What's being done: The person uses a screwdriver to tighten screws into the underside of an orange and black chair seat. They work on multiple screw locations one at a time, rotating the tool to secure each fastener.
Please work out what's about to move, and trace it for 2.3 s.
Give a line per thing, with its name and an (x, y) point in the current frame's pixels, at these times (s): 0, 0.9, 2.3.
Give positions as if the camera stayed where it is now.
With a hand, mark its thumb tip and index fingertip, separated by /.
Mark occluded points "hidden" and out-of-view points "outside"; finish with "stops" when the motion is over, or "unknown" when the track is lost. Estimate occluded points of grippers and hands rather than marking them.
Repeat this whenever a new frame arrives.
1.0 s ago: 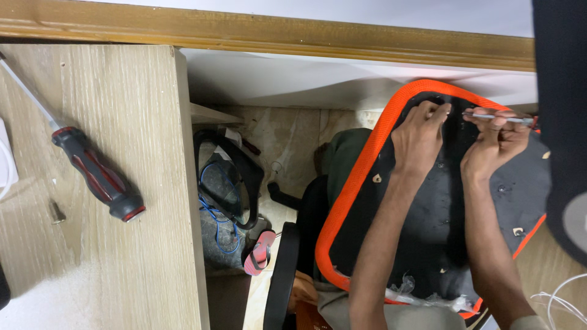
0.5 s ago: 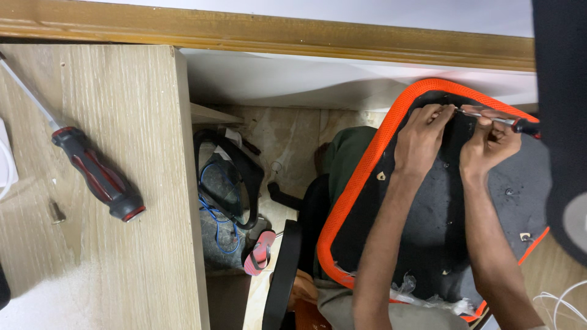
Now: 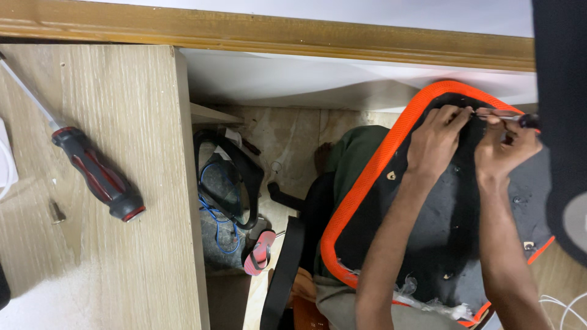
left hand: (457, 126)/(471, 107) (471, 123)/(476, 108) (465, 120)/(474, 105)
right hand: (501, 120)/(495, 119) (494, 114)/(489, 110) (489, 111)/(487, 110)

